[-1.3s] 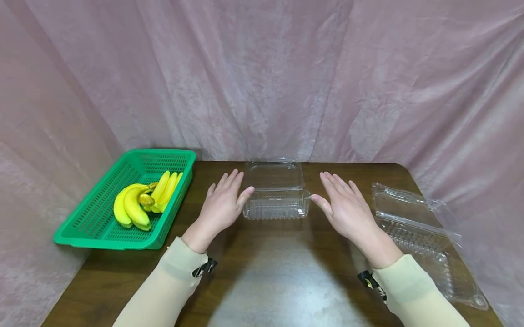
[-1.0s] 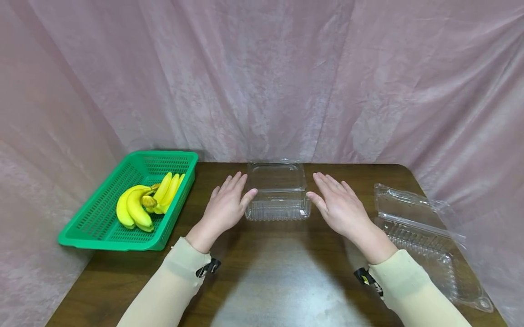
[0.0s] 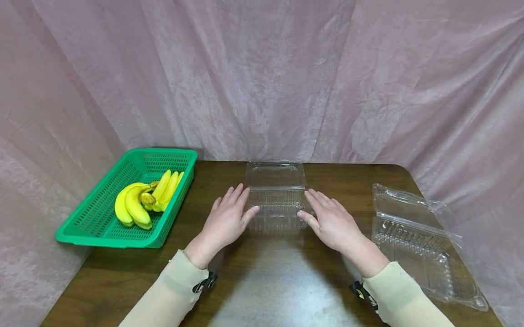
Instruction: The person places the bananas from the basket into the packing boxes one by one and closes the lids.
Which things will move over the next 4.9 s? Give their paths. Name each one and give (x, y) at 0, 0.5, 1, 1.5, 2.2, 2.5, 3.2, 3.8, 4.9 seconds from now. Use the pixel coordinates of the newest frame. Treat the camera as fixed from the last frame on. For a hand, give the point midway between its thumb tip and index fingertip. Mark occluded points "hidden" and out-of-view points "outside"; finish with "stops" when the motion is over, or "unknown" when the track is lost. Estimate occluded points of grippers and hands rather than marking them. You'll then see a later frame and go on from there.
right hand: (300, 203) (297, 212) (297, 214) (294, 217) (288, 216) stops

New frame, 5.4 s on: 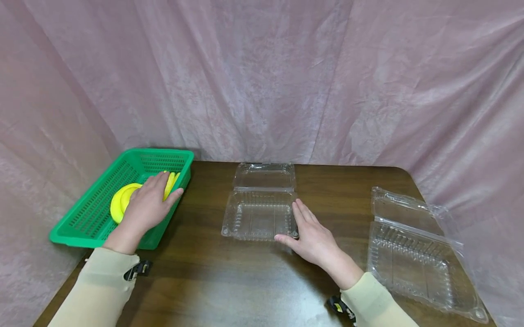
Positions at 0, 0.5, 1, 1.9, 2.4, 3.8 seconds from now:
left hand: (175, 181) (164, 180) (154, 181) (153, 204) (153, 208) (153, 192)

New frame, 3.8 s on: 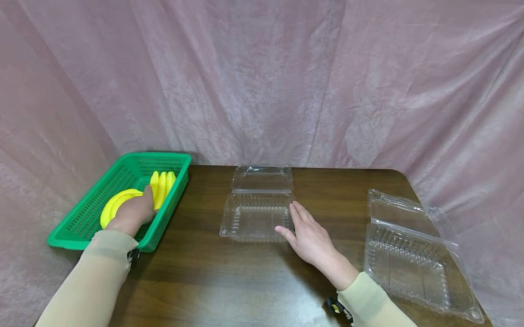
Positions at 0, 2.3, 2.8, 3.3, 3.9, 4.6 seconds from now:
bunch of yellow bananas: (160, 190) (161, 195) (160, 194) (158, 184) (161, 174) hidden
left hand: (151, 196) (157, 201) (154, 204) (155, 194) (159, 178) unknown

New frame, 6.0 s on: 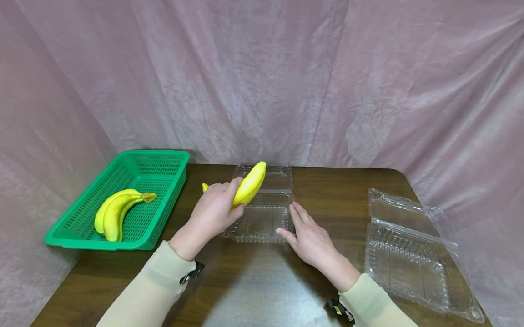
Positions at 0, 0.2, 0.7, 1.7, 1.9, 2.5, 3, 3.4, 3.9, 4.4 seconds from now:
bunch of yellow bananas: (245, 190) (253, 197) (262, 209) (264, 215) stops
left hand: (240, 194) (248, 200) (257, 211) (259, 215) (260, 215) (261, 212) (262, 213) (264, 209) (263, 205) (254, 199)

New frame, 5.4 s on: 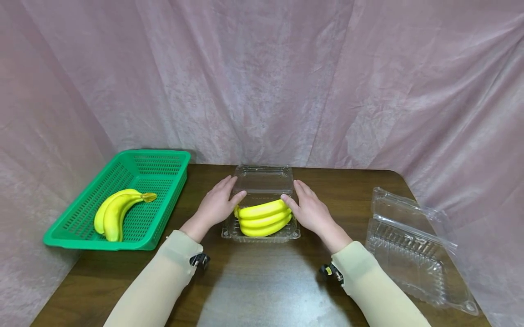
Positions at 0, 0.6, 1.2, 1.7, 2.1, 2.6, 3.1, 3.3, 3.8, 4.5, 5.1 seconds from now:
left hand: (238, 185) (236, 184) (235, 184) (235, 184) (235, 183) (236, 180) (234, 177) (233, 175) (230, 174) (232, 176) (230, 181)
right hand: (287, 187) (286, 185) (285, 185) (284, 184) (286, 183) (288, 183) (290, 181) (290, 181) (292, 178) (294, 178) (295, 181)

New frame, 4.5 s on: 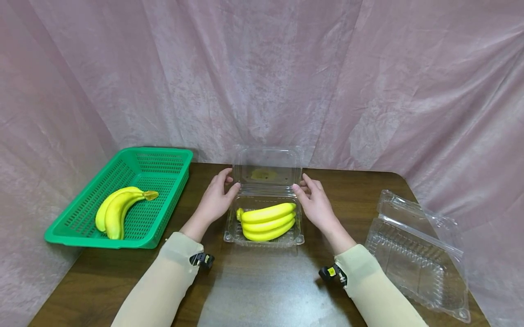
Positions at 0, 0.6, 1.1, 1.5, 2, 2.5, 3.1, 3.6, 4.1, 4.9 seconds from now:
clear plastic clamshell box: (265, 198) (265, 201) (265, 205) (266, 209) (266, 214) (267, 216) stops
left hand: (234, 176) (232, 181) (230, 184) (230, 189) (230, 197) (232, 205) unknown
right hand: (297, 179) (298, 183) (299, 187) (302, 190) (304, 196) (305, 201) (303, 212) (300, 220) (299, 223) (302, 228)

